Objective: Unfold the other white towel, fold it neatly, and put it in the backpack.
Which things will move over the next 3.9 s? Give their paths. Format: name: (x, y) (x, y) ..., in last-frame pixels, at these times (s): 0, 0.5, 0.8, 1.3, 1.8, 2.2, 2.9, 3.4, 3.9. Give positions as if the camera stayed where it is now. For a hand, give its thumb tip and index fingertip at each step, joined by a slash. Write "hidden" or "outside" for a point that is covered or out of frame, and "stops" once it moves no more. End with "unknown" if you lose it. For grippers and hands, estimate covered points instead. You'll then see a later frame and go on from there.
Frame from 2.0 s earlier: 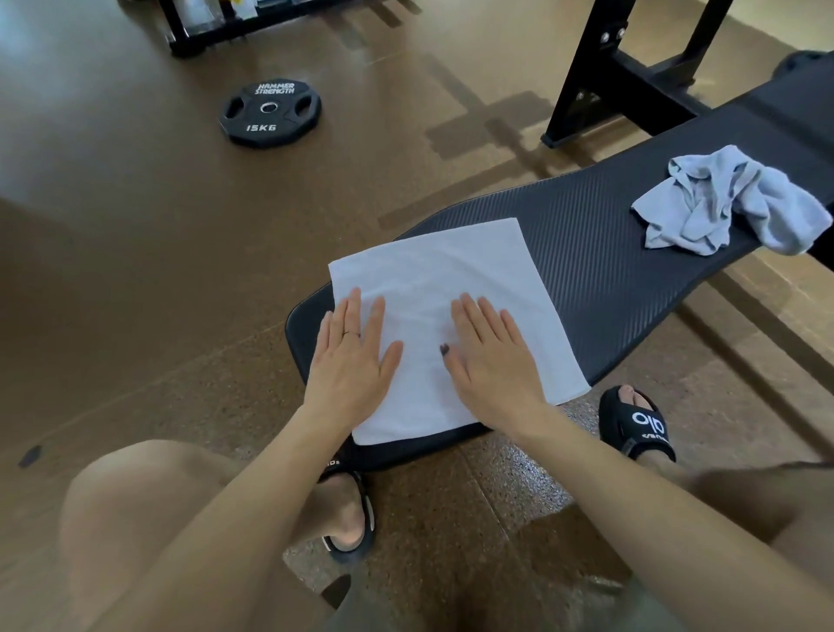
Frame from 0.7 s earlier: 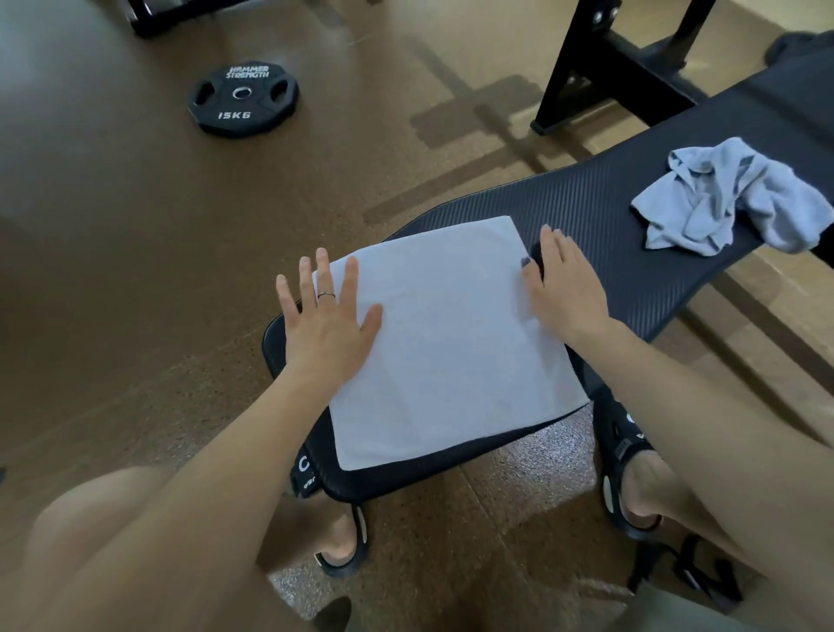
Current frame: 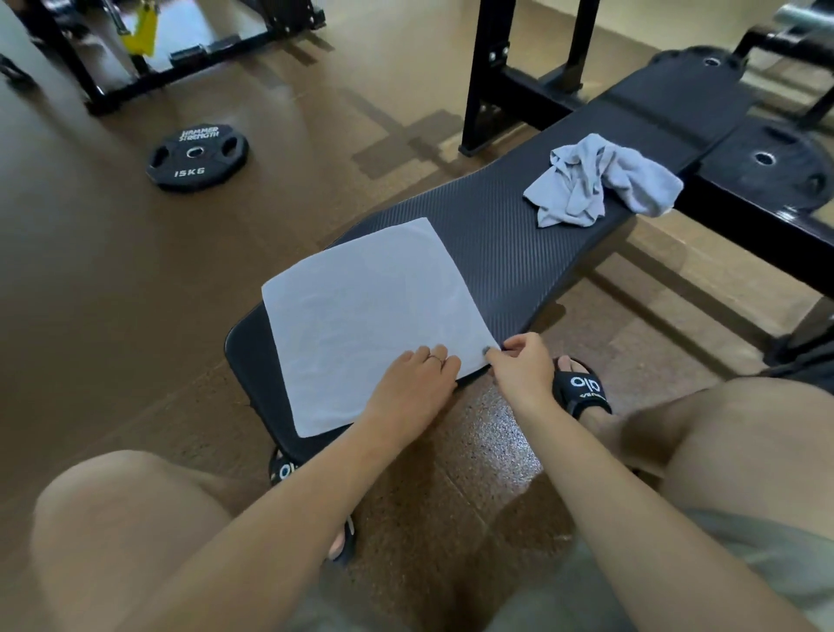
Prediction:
white towel: (367, 319) (402, 337) (403, 341) (408, 342) (390, 336) (360, 341) (353, 344) stops
left hand: (437, 394)/(436, 381) (436, 294)/(445, 271) (452, 278)/(450, 246) (434, 243)/(438, 227) (401, 220)/(402, 217) (273, 259)/(302, 251) (268, 282)/(284, 272) (279, 288)/(279, 281) (276, 283)/(274, 286)
right hand: (487, 346)/(503, 343) (522, 352)/(515, 350) (519, 349)/(515, 352) (521, 349)/(516, 349) (505, 338)/(503, 340) (363, 415)/(362, 406) (340, 440)/(341, 435) (341, 445)/(341, 437) (345, 454)/(344, 443)

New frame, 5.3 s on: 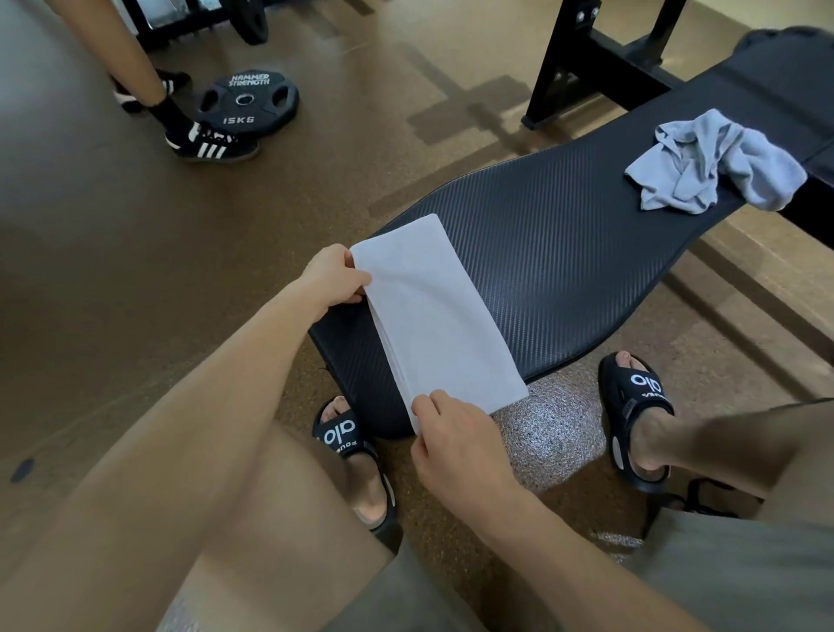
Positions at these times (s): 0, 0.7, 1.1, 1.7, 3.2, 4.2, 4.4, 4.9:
white towel: (437, 319) (442, 318) (441, 319) (435, 318) (441, 339) (429, 328) (430, 332) (431, 321)
left hand: (363, 277)/(361, 269) (384, 289)/(353, 264) (374, 292)/(360, 263) (367, 290)/(353, 257) (399, 290)/(377, 244) (412, 416)/(409, 411) (420, 435)/(413, 408) (414, 404)/(400, 405)
right hand: (431, 445)/(427, 434) (410, 424)/(422, 414) (419, 438)/(421, 421) (419, 440)/(414, 420) (407, 258)/(412, 223) (498, 399)/(464, 353) (501, 394)/(473, 357) (508, 382)/(486, 363)

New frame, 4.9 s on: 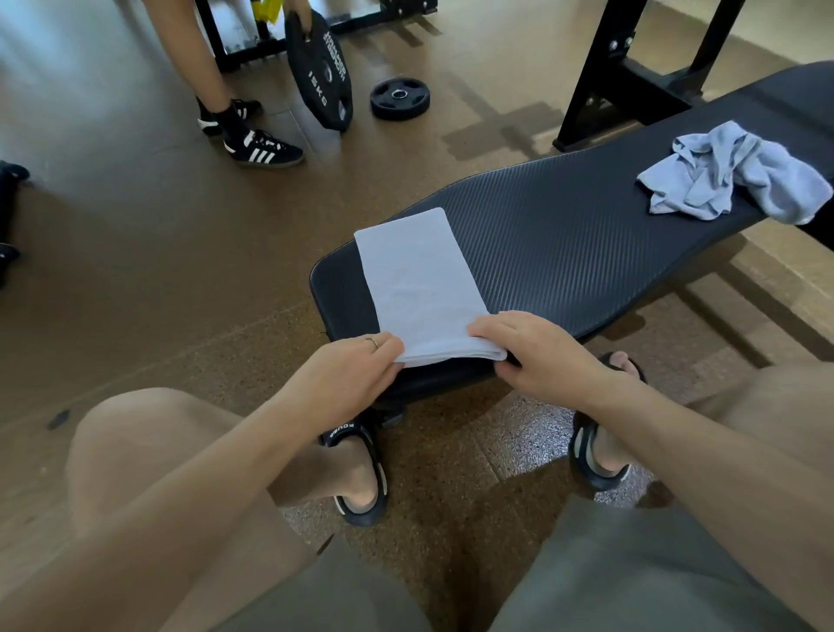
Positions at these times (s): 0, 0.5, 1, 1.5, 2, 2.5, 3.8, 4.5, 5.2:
white towel: (422, 289) (419, 276) (416, 277) (416, 275) (418, 263) (414, 275) (418, 289) (426, 313) (667, 340)
left hand: (397, 364)/(385, 365) (386, 299)/(376, 324) (385, 309)/(379, 293) (389, 307)/(393, 308) (390, 304)/(388, 298) (380, 287)/(373, 284) (376, 286)/(381, 288) (407, 321)/(393, 310) (639, 333)/(680, 303)
right hand: (493, 356)/(472, 337) (471, 281)/(488, 304) (463, 279)/(480, 276) (475, 314)/(464, 295) (467, 274)/(460, 268) (448, 259)/(466, 258) (446, 261)/(447, 265) (447, 277)/(450, 281) (667, 351)/(661, 247)

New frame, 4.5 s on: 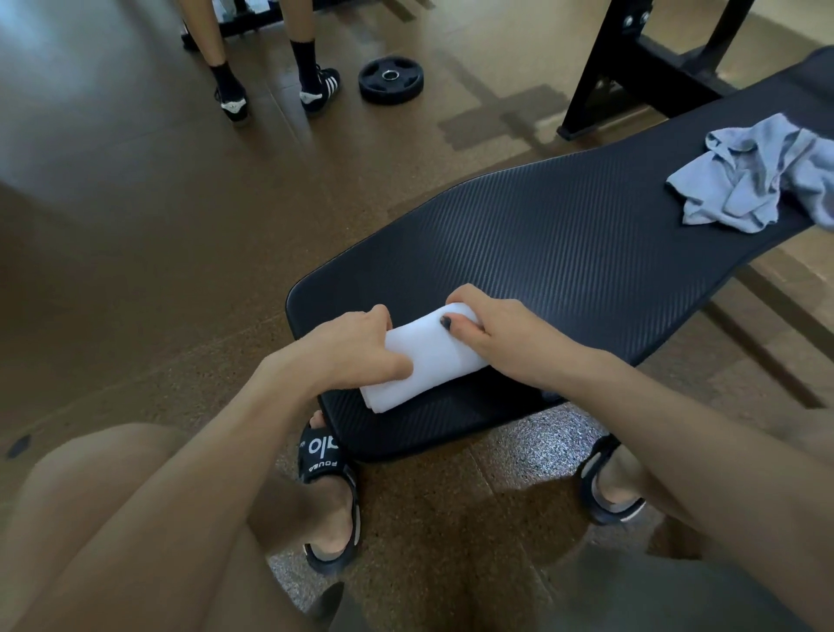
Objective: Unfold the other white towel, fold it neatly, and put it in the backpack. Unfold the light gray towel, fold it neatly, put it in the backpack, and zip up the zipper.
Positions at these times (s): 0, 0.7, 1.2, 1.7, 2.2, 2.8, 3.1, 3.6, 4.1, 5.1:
white towel: (425, 354) (750, 431) outside outside outside outside outside hidden hidden hidden
light gray towel: (760, 171) (760, 171) (760, 171) (760, 171) (760, 171) (760, 171) (760, 171) (760, 171) (761, 180) (572, 341)
left hand: (401, 365)/(385, 348) (716, 425)/(763, 375) outside outside outside outside outside outside (700, 241)/(701, 207) (669, 241)/(660, 244)
right hand: (449, 312)/(453, 315) (761, 459)/(742, 302) unknown

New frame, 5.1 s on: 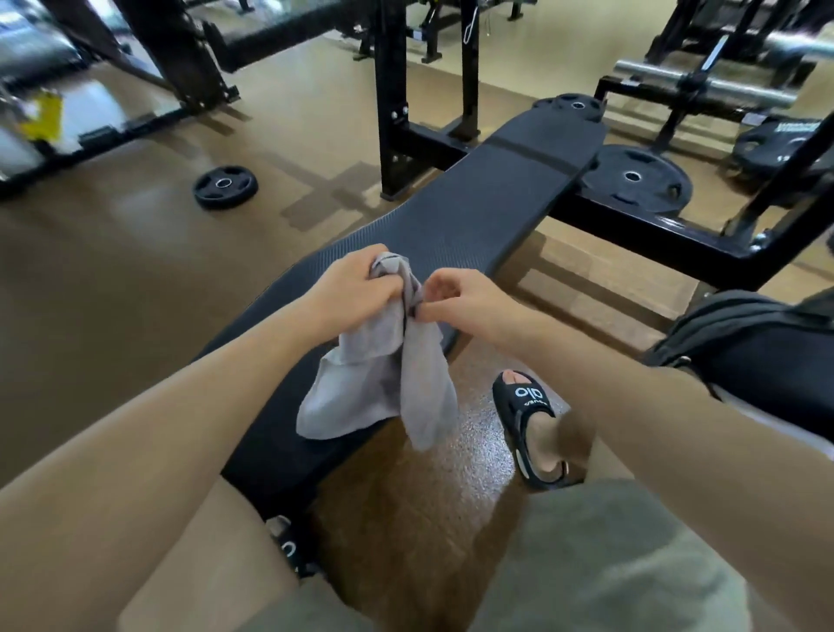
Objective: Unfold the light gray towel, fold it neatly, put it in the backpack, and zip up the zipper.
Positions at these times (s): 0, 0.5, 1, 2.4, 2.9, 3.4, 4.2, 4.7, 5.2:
light gray towel: (384, 358) (359, 332) (372, 340) (415, 375) (364, 381) (357, 369) (391, 331) (401, 288) (392, 274)
left hand: (390, 282)/(382, 287) (300, 248)/(279, 274) (353, 299)/(340, 246) (389, 304)/(388, 296) (386, 296)/(397, 286) (375, 275)/(366, 266) (365, 264)/(359, 291) (398, 289)/(355, 285) (317, 304)/(313, 298)
right hand: (416, 317)/(421, 309) (455, 234)/(461, 243) (392, 218)/(396, 222) (538, 283)/(530, 278) (417, 310)/(402, 299) (429, 258)/(412, 259) (413, 181)/(400, 187) (410, 154)/(402, 162) (461, 108)/(455, 107)

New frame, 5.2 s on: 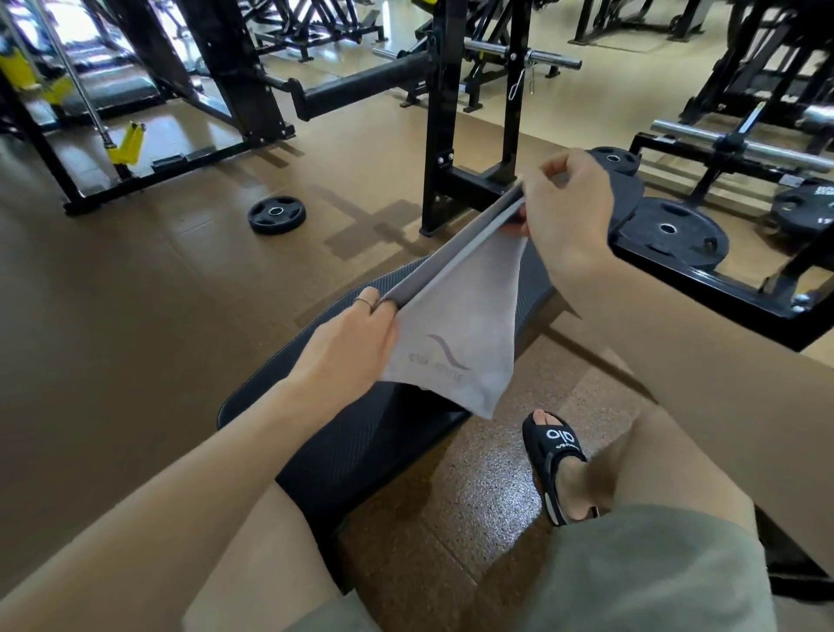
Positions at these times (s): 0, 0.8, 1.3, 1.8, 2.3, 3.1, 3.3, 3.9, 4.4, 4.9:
light gray towel: (459, 313) (393, 366) (412, 356) (393, 354) (403, 356) (399, 339) (394, 325) (376, 304) (367, 276) (365, 269)
left hand: (387, 334)/(384, 328) (388, 279)/(385, 257) (396, 267)/(384, 246) (398, 253)/(397, 252) (391, 309)/(377, 300) (314, 349)/(305, 362) (292, 332)/(272, 347) (241, 289)/(247, 287) (209, 254)/(214, 245) (198, 245)/(217, 238)
right hand: (536, 176)/(533, 176) (413, 290)/(401, 278) (427, 251)/(409, 252) (424, 251)/(403, 237) (429, 241)/(418, 240) (495, 198)/(468, 198) (509, 201)/(485, 205) (516, 213)/(499, 214) (496, 195)/(491, 201) (491, 194)/(488, 203)

